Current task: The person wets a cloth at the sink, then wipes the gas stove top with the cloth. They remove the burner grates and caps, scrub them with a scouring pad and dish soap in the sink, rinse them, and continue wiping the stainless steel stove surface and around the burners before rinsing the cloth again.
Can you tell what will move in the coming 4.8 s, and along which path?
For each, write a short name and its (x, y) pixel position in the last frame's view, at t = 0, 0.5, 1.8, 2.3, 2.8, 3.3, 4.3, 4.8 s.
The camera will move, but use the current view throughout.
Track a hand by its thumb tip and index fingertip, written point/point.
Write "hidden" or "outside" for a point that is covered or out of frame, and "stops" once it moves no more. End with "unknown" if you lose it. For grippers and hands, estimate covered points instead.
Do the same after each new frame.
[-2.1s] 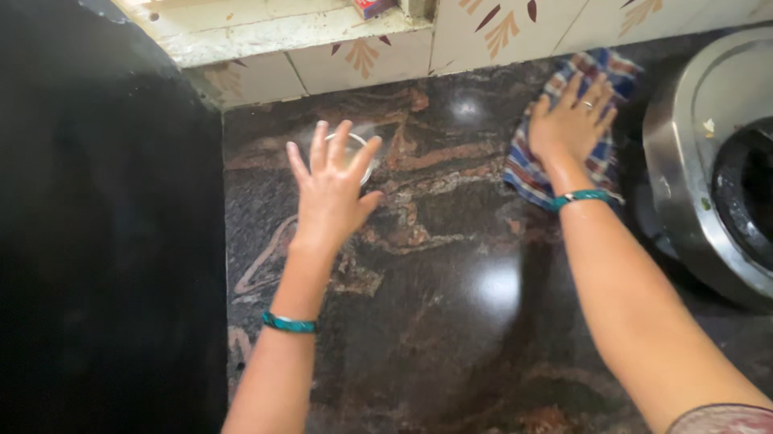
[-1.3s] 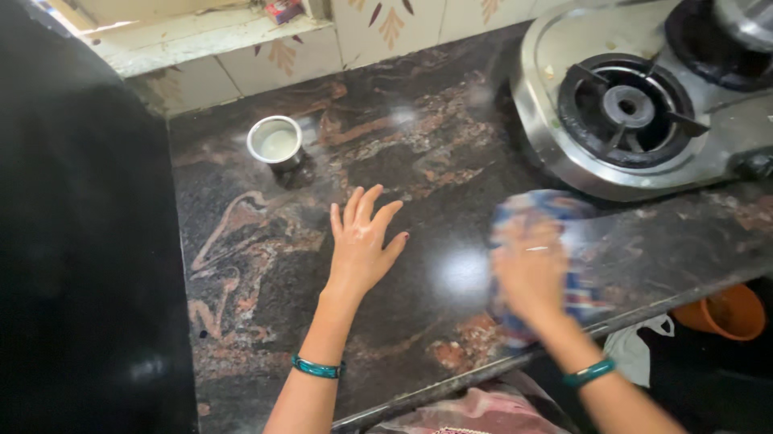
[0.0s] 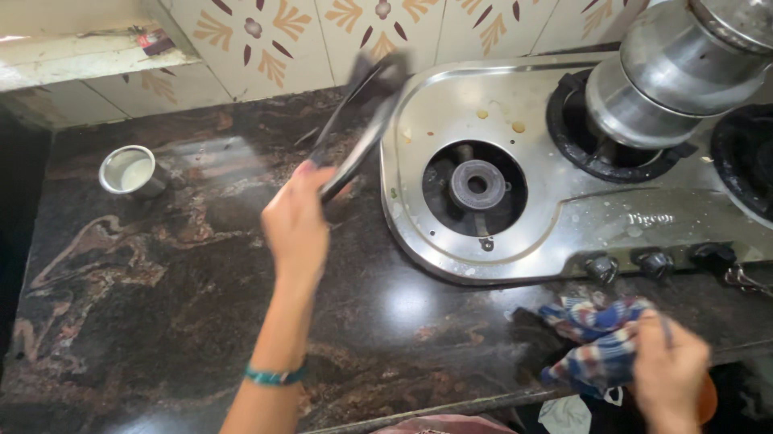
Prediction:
blue checked cloth: (598, 344) (522, 243) (535, 241) stops
black burner grate: (360, 123) (174, 286) (154, 274) stops
stacked steel pots with lid: (682, 66) (682, 66) (684, 73) (520, 55) (266, 142) (228, 163) (264, 190) (264, 190)
left hand: (304, 177)/(327, 176) (164, 330)/(177, 331) (660, 3)/(605, 90) (415, 35)/(426, 56) (186, 160)/(212, 171) (168, 181)/(193, 195) outside/(767, 135) outside
right hand: (649, 310)/(627, 325) (540, 190)/(541, 202) outside/(753, 35) (596, 13)/(553, 28) (279, 118)/(279, 130) (245, 150)/(274, 133) outside outside

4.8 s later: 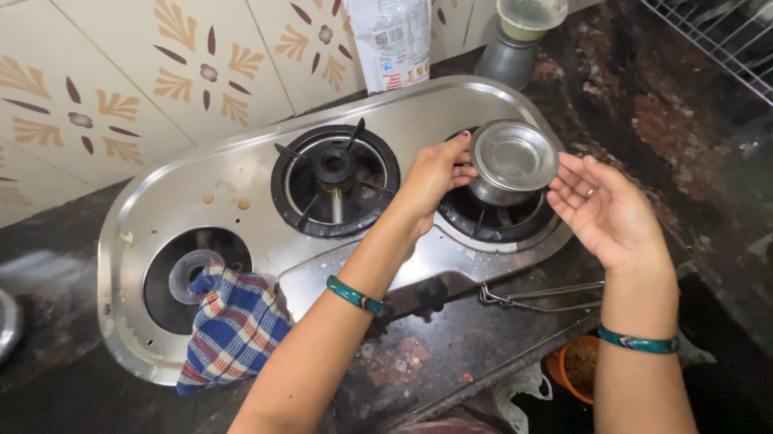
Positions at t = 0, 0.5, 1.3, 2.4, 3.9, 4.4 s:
black burner grate: (335, 180) (335, 180) (335, 180) (335, 180) hidden outside
black burner grate: (495, 193) (495, 193) (495, 193) (495, 193) (495, 193) (439, 189)
small lidded steel pot: (512, 163) (508, 163) outside outside hidden hidden
left hand: (463, 136)/(473, 148) (463, 152)/(473, 148) outside (106, 398)/(90, 379) (482, 231)/(465, 226) (420, 230)/(413, 232)
right hand: (592, 160)/(564, 162) (563, 161)/(551, 151) (94, 344)/(89, 332) (392, 184)/(406, 152) unknown

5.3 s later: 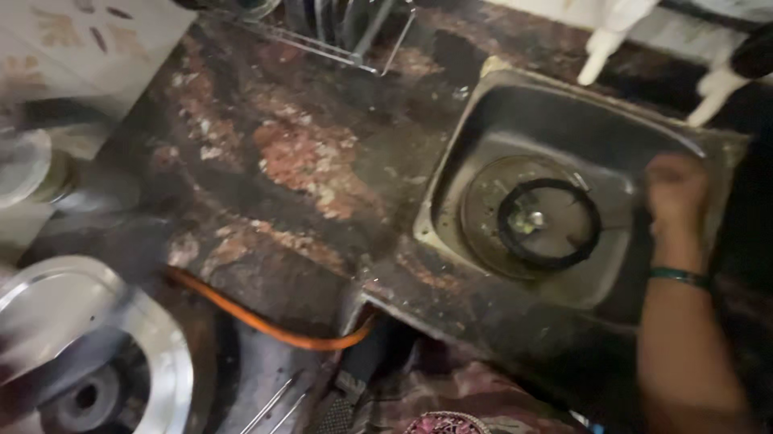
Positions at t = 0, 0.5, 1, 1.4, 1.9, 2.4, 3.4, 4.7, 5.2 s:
black burner grate: (54, 368) (560, 197) (549, 207) (549, 207) (549, 207) hidden hidden hidden hidden
steel tongs: (275, 410) (275, 410) (275, 410) (275, 410) (275, 410) (249, 423) (223, 409) outside outside
left hand: (88, 315)/(78, 312) (555, 199)/(540, 203) (522, 232)/(521, 228) (630, 182)/(639, 180) (488, 230)/(487, 202) outside outside outside outside
right hand: (656, 170)/(655, 164) (714, 71)/(747, 46) (614, 158)/(603, 161) (678, 152)/(674, 140) (565, 94)/(563, 67) (269, 432)/(239, 403) (228, 411)/(199, 399) outside outside

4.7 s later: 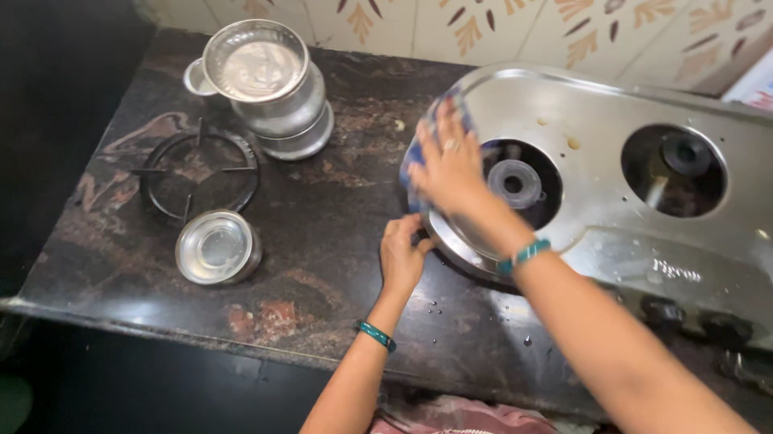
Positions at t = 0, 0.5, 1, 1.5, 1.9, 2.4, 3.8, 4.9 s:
blue checked cloth: (435, 147) (636, 248) (745, 222) outside outside outside (483, 315) hidden
steel tongs: (746, 368) (746, 368) (746, 368) (746, 368) (746, 368) (746, 368) (339, 245) (321, 235)
stainless steel three-burner stove: (640, 205) (640, 205) (640, 205) (640, 205) (640, 205) (640, 205) (640, 205) (691, 169)
left hand: (432, 240)/(417, 218) (427, 240)/(397, 200) (554, 220)/(571, 203) (579, 238)/(595, 231) (580, 237)/(598, 234) (729, 419)/outside (319, 302)/(328, 281) (536, 167)/(533, 95)
right hand: (415, 171)/(424, 122) (642, 282)/(619, 245) (715, 215)/(728, 183) outside outside outside (473, 333)/(480, 301) (404, 265)/(406, 235)

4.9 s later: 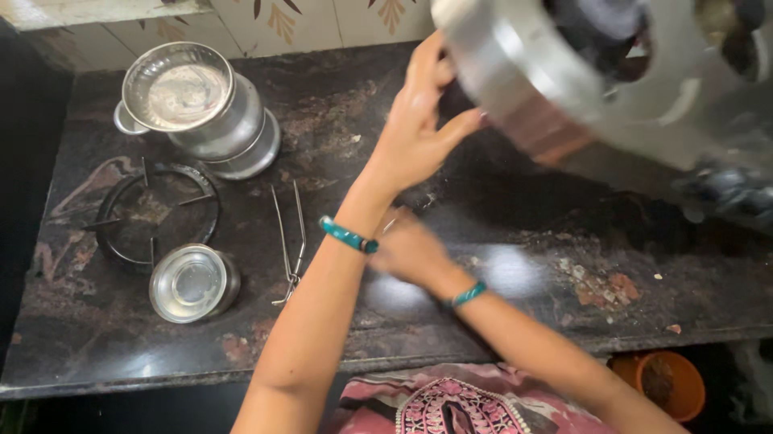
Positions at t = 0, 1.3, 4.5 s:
stainless steel three-burner stove: (628, 90) outside (561, 220)
left hand: (476, 124)/(453, 53) (637, 40)/outside (376, 286)/(357, 254)
right hand: (380, 252)/(375, 222) (622, 131)/(643, 107) outside

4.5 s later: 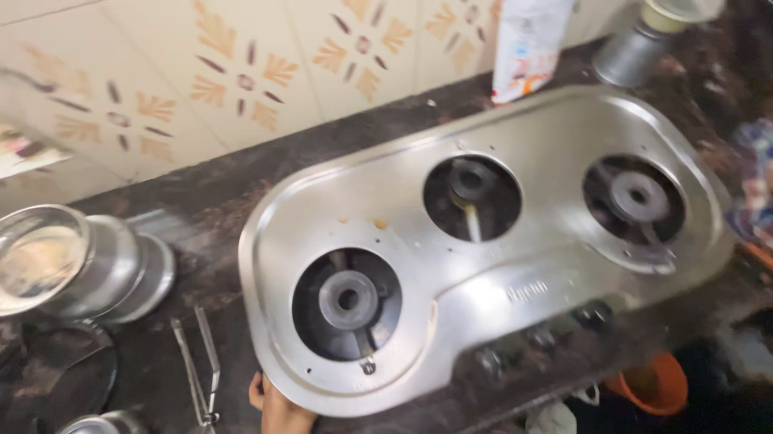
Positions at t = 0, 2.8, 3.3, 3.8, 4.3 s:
blue checked cloth: (752, 187) hidden outside (644, 138) (649, 221)
white printed plastic pouch: (529, 48) (614, 26) (645, 39) stops
orange gas hose: hidden outside outside outside (741, 303)
left hand: (319, 377)/(293, 349) (582, 26)/outside (699, 211)/(695, 208) (661, 263)/(640, 246) (658, 311)/(643, 313)

